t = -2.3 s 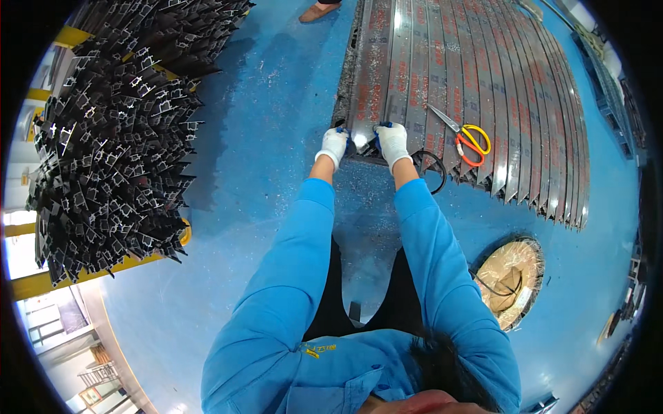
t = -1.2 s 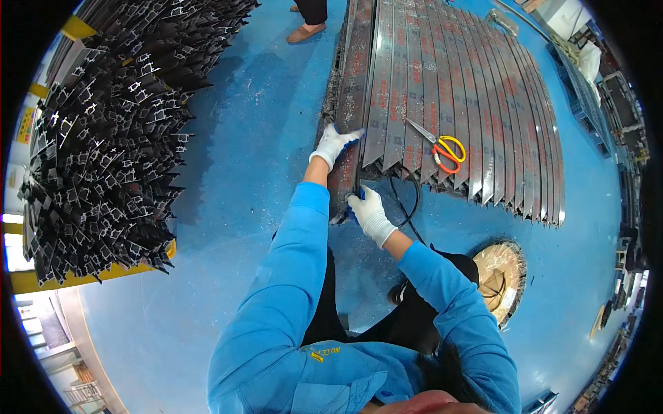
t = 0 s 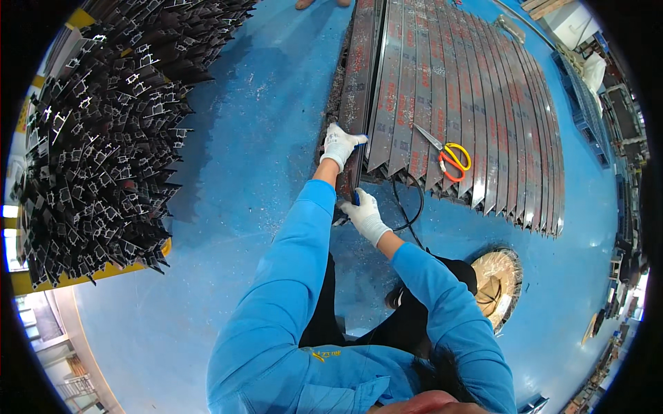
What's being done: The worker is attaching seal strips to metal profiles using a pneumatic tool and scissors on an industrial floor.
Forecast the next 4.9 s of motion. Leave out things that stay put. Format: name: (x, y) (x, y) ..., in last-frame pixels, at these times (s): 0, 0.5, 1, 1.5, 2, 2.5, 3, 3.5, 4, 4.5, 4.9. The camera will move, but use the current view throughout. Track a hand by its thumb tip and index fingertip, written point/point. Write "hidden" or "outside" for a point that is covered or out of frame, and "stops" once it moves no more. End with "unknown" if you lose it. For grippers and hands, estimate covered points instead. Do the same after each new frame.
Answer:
long dark metal profile: (356, 93) (345, 108) (324, 141) (309, 151) (310, 155) (311, 182) (316, 199) (323, 208) (331, 211) stops
black rubber seal strip: (409, 217) (418, 228) (433, 179) (433, 179) (430, 183) (426, 218) (538, 264) (433, 255) stops
right hand: (342, 205)/(353, 192) (354, 227)/(363, 215) (365, 232)/(370, 222) (369, 215)/(386, 204) (363, 235)/(376, 220) (396, 225)/(396, 216) (619, 280)/(622, 270) (395, 276)/(396, 269) (397, 279)/(397, 280) (407, 281)/(399, 288) (407, 279)/(395, 289)

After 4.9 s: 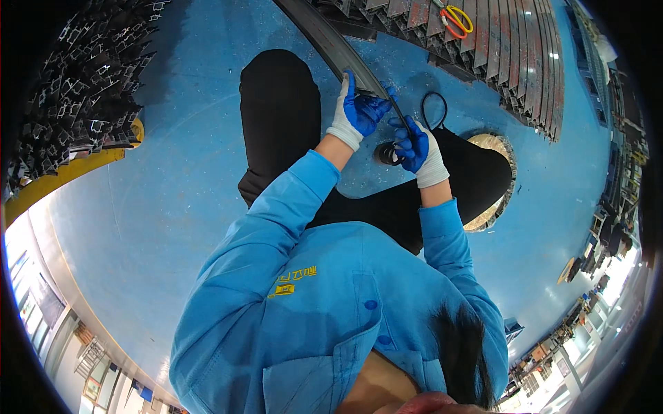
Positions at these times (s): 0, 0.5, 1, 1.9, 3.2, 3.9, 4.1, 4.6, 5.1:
long dark metal profile: (325, 38) (325, 39) (324, 40) (316, 30) (311, 8) stops
black rubber seal strip: (435, 93) (435, 94) (436, 94) (437, 96) (436, 72) (396, 84) (418, 72) (394, 87) (414, 121)
left hand: (345, 72)/(370, 73) (345, 72)/(369, 74) (346, 76)/(372, 78) (338, 60)/(361, 63) (339, 41)/(362, 47) stops
right hand: (410, 117)/(397, 127) (409, 120)/(395, 125) (392, 106)/(382, 113) (390, 103)/(394, 103) (390, 80)/(392, 83) (393, 89)/(400, 88) (382, 76)/(393, 76) (394, 88)/(394, 90) (400, 94)/(396, 99)

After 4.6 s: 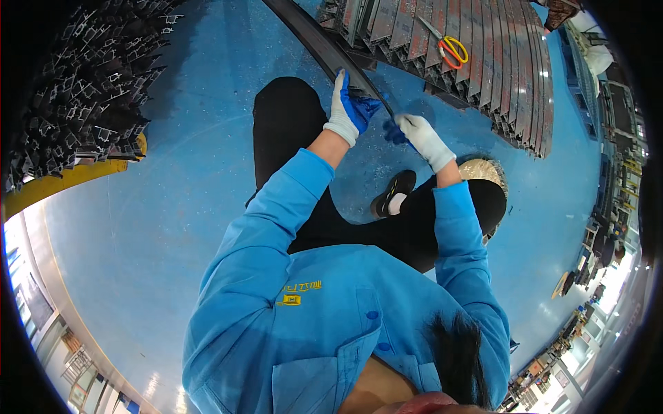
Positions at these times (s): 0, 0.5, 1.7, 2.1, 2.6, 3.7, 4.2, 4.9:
black rubber seal strip: (394, 117) (411, 149) (425, 140) (421, 141) (422, 142) (400, 146) (395, 116) (384, 104)
right hand: (394, 117)/(393, 119) (399, 123)/(395, 128) (396, 113)/(395, 114) (398, 115)/(395, 118) (401, 118)/(397, 119) (381, 113)/(380, 116) (398, 128)/(400, 130) (384, 108)/(387, 108)

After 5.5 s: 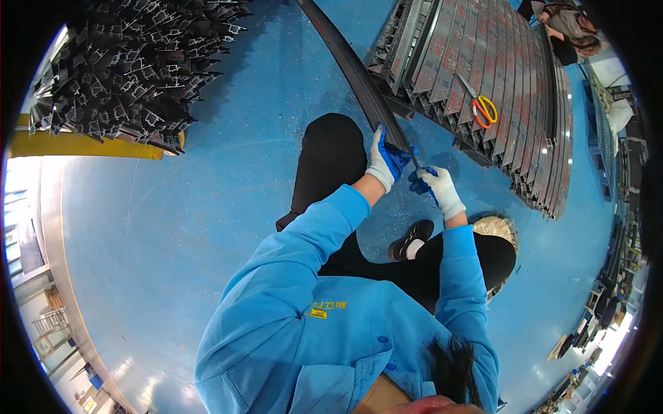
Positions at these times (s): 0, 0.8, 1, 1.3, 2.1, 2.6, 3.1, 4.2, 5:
long dark metal profile: (354, 71) (363, 82) (364, 79) (353, 70) (343, 68) (346, 74) (349, 84) (360, 105) (357, 107)
scissors with orange and yellow handles: (477, 100) (477, 100) (477, 100) (477, 100) (477, 100) (477, 100) (476, 100) (437, 184) (429, 184)
black rubber seal strip: (421, 171) (424, 183) (415, 156) (413, 167) (403, 168) (413, 196) (411, 199) (414, 204) (415, 204)
left hand: (379, 126)/(398, 130) (375, 122)/(395, 126) (379, 124)/(400, 130) (373, 128)/(393, 132) (364, 139)/(388, 143) (362, 145)/(379, 146) (362, 147)/(381, 151) (372, 139)/(389, 153) (372, 140)/(391, 152)
right hand: (419, 172)/(416, 174) (418, 171)/(414, 174) (412, 159)/(410, 163) (414, 168)/(409, 171) (403, 168)/(404, 174) (433, 140)/(437, 141) (473, 112)/(483, 106) (434, 191)/(434, 187) (430, 191)/(433, 189)

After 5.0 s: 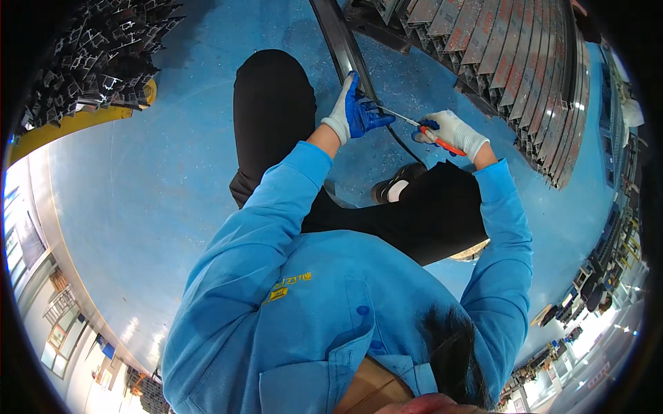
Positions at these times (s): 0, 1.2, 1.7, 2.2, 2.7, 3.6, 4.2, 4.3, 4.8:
long dark metal profile: (338, 36) outside outside outside outside hidden hidden hidden hidden
scissors with orange and yellow handles: (421, 127) (485, 48) stops
black rubber seal strip: (404, 147) (420, 145) (453, 153) (492, 165) (508, 176) (549, 208) (439, 67) (427, 74) (419, 73)
left hand: (354, 73)/(379, 87) (358, 69)/(385, 78) (393, 84)/(408, 94) (376, 15)/(400, 30) (494, 63)/(495, 70) unknown
right hand: (422, 134)/(426, 132) (409, 121)/(395, 99) (374, 68)/(387, 63) (453, 64)/(466, 56) (514, 209)/(533, 197) unknown

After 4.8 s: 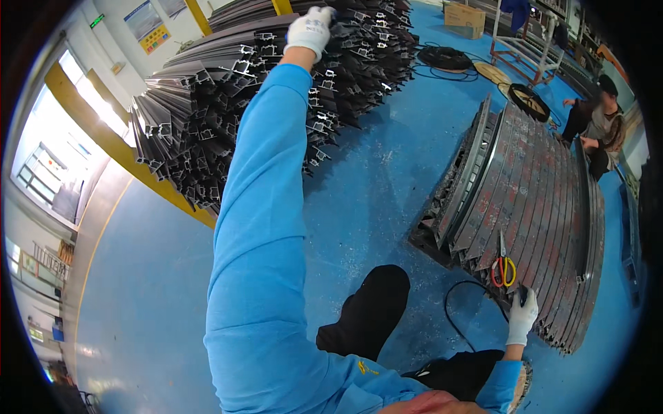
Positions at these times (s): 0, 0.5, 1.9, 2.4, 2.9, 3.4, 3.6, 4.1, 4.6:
long dark metal profile: (464, 176) (464, 176) (475, 200) (469, 220) (471, 223) (468, 230) (470, 235) (485, 252) (473, 278)
black rubber seal strip: (452, 290) (458, 281) (480, 290) (467, 292) (461, 302) (463, 307) (460, 313) (460, 314) (471, 324)
left hand: (323, 24)/(327, 13) (395, 109)/(398, 91) (441, 256)/(433, 246) (468, 239)/(451, 232) (461, 238)/(458, 227) (465, 252)/(459, 241) (466, 254)/(459, 243) (480, 250)/(472, 242) (444, 290)/(451, 301)
right hand: (517, 298)/(524, 287) (501, 295)/(509, 281) (451, 275)/(451, 274) (445, 279)/(440, 279) (438, 294)/(431, 294) (437, 302)/(436, 300) (431, 306)/(433, 303) (438, 311)/(438, 306) (454, 316)/(456, 312)

